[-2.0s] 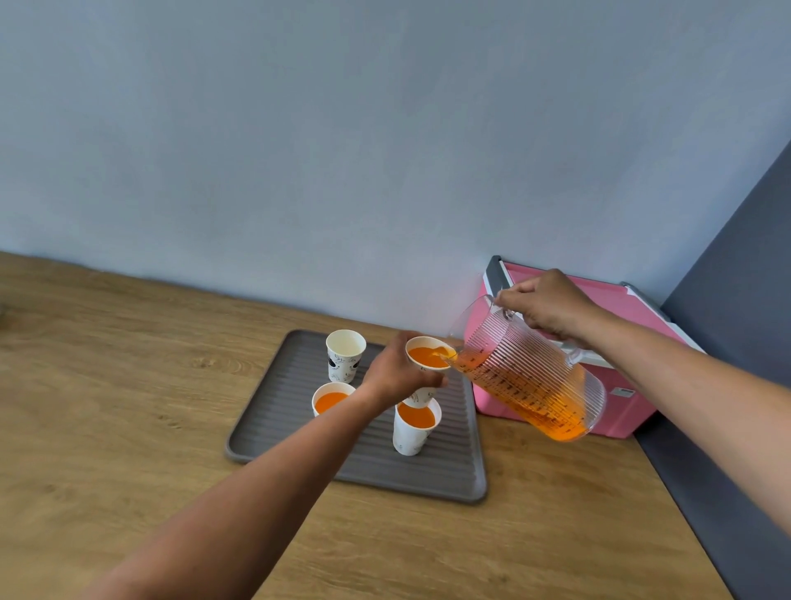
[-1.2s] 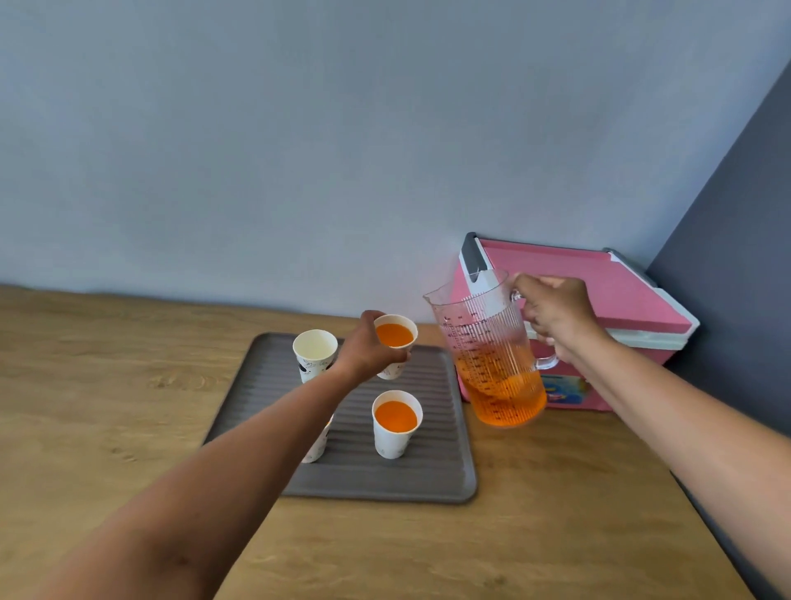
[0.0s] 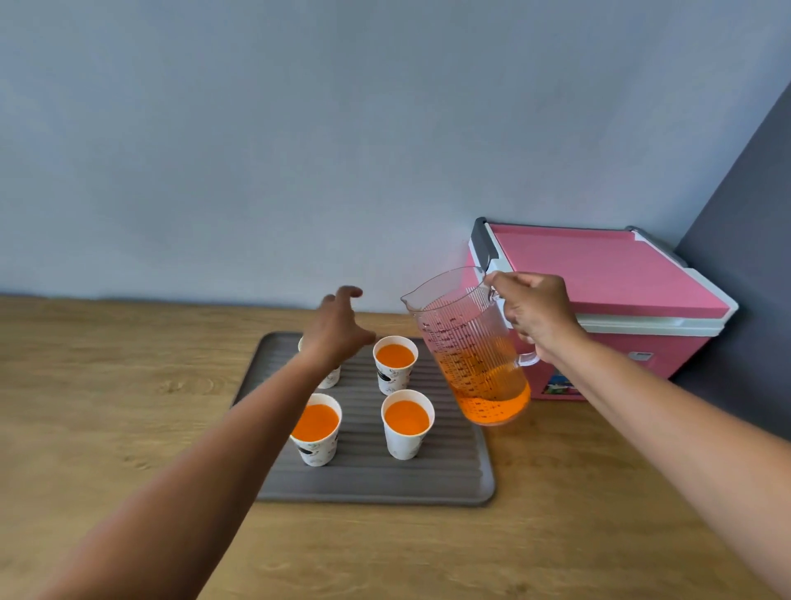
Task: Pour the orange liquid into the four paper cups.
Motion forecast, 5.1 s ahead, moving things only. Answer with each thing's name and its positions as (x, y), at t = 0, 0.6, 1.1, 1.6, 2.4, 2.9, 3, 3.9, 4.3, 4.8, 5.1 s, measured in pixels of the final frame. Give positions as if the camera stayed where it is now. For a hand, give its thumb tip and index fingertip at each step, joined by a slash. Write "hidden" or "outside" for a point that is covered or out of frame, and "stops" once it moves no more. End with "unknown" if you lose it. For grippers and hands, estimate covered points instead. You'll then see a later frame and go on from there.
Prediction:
clear measuring pitcher: (470, 348) (456, 348) (446, 330) (444, 324) (455, 325) (461, 327) (460, 327) (467, 331) stops
white paper cup with black print: (324, 374) (325, 355) (343, 332) (326, 339) (330, 357) (335, 363) (336, 362) (341, 371) (343, 373) stops
left hand: (378, 339)/(355, 291) (344, 365)/(315, 329) (366, 335)/(330, 292) (358, 342)/(328, 292) (363, 357)/(330, 305) (370, 361)/(334, 309) (370, 362)/(334, 310) (376, 369)/(343, 316) (378, 372)/(345, 319) stops
right hand: (493, 278)/(486, 285) (475, 278)/(470, 286) (448, 246)/(444, 260) (424, 239)/(430, 251) (410, 241)/(432, 255) (407, 245)/(425, 253) (406, 246)/(425, 254) (407, 257)/(422, 268) (410, 257)/(424, 271) stops

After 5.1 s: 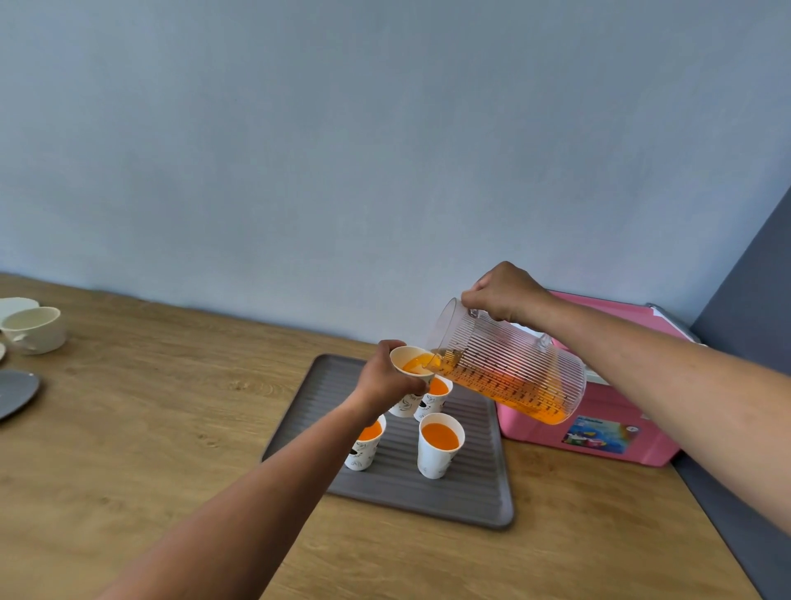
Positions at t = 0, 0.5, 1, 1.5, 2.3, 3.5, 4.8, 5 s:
clear measuring pitcher: (508, 361) (509, 363) (511, 364) (510, 364) (511, 363) (502, 365) (487, 362) (484, 364)
white paper cup with black print: (409, 379) (411, 380) (412, 380) (413, 380) (414, 378) (413, 367) (376, 381) (376, 381)
left hand: (428, 389)/(404, 345) (429, 390)/(405, 347) (431, 390)/(407, 348) (430, 390)/(406, 348) (432, 388)/(408, 346) (432, 371)/(405, 334) (388, 391)/(370, 358) (387, 402)/(368, 356)
right hand: (465, 300)/(472, 313) (465, 301)/(473, 314) (468, 301)/(473, 314) (468, 301)/(473, 313) (471, 299)/(472, 308) (490, 295)/(491, 304) (506, 306)/(504, 310) (506, 308)/(502, 311)

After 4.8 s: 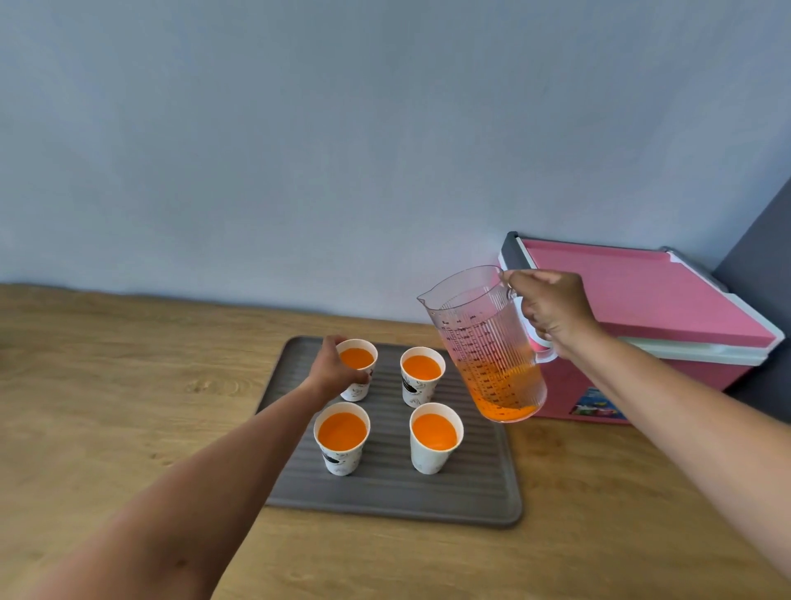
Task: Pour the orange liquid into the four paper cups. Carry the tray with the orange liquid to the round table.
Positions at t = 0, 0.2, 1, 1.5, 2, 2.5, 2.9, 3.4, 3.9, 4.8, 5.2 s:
clear measuring pitcher: (486, 345) (482, 347) (557, 399) (635, 457) (646, 452) stops
left hand: (371, 379)/(347, 341) (370, 393)/(345, 339) (514, 334)/(544, 345) (623, 398)/(665, 409) (660, 399)/(664, 408) (654, 404)/(639, 385) (658, 409)/(635, 386) (638, 416)/(618, 391) (548, 446)/(562, 423) (352, 489)/(318, 407) (360, 455)/(338, 411)
right hand: (508, 275)/(504, 280) (507, 278)/(502, 280) (628, 339)/(622, 341) (740, 437)/(720, 412) (741, 449)/(734, 416) (745, 450)/(706, 458) (741, 440)/(703, 455) (751, 446)/(719, 445) (715, 476)/(718, 450) (404, 479)/(446, 430) (405, 458)/(431, 422)

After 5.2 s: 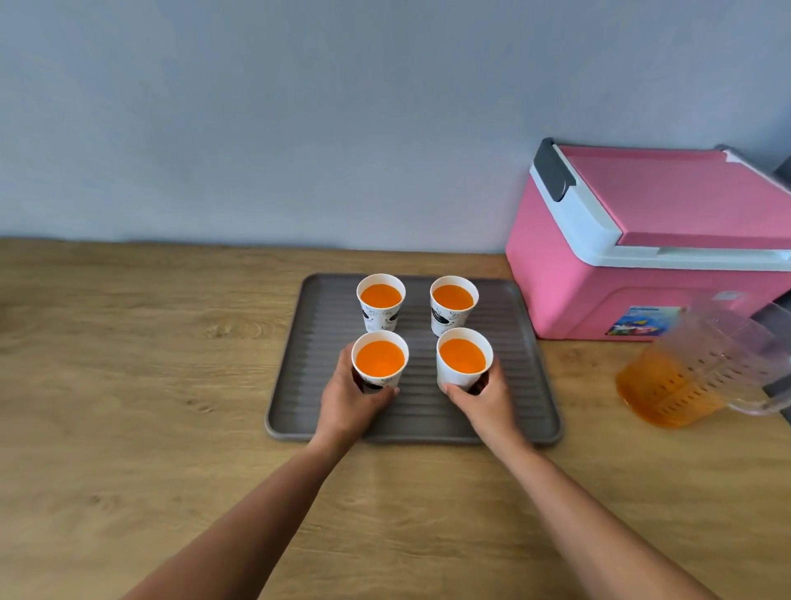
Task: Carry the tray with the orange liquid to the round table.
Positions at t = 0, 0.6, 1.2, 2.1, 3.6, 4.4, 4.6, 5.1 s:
white paper cup with black print: (452, 304) (452, 304) (452, 304) (451, 301) (445, 305) (441, 306) (439, 308) (448, 333)
white paper cup with black print: (381, 303) (381, 303) (381, 303) (380, 300) (386, 302) (383, 304) (382, 308) (384, 330)
white paper cup with black print: (379, 362) (380, 354) (380, 353) (381, 355) (381, 355) (379, 358) (381, 363) (377, 392)
white paper cup: (462, 360) (448, 354) (449, 353) (449, 357) (449, 357) (447, 357) (446, 360) (449, 393)
gray ribbed tray: (413, 354) (413, 354) (413, 354) (413, 354) (413, 354) (411, 355) (412, 360) (411, 389)
left hand: (399, 388)/(371, 346) (401, 378)/(369, 335) (402, 381)/(369, 335) (391, 338)/(374, 291) (304, 336)/(296, 313) (290, 339)/(285, 320) (290, 346)/(284, 325) (281, 365)/(276, 341)
right hand: (443, 388)/(467, 352) (429, 383)/(451, 347) (432, 385)/(455, 346) (441, 330)/(452, 301) (515, 345)/(523, 332) (537, 351)/(536, 328) (538, 351)/(535, 328) (550, 387)/(549, 363)

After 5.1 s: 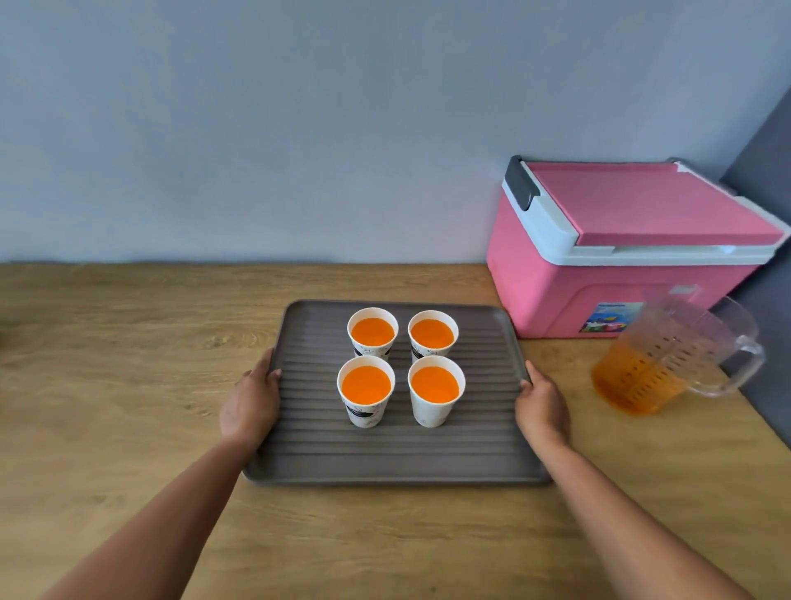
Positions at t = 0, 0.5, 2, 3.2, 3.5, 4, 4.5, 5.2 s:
white paper cup with black print: (433, 336) (457, 394) hidden hidden hidden hidden hidden hidden
white paper cup with black print: (372, 334) (384, 379) hidden hidden hidden hidden hidden hidden
white paper cup with black print: (366, 391) (365, 451) outside hidden hidden hidden hidden hidden
white paper cup: (434, 391) (448, 467) hidden hidden hidden hidden hidden hidden
gray ribbed tray: (398, 387) (402, 456) hidden hidden hidden hidden hidden hidden
left hand: (275, 369)/(271, 347) (269, 407)/(274, 378) outside unknown
right hand: (529, 383)/(528, 361) (574, 478)/(580, 448) unknown

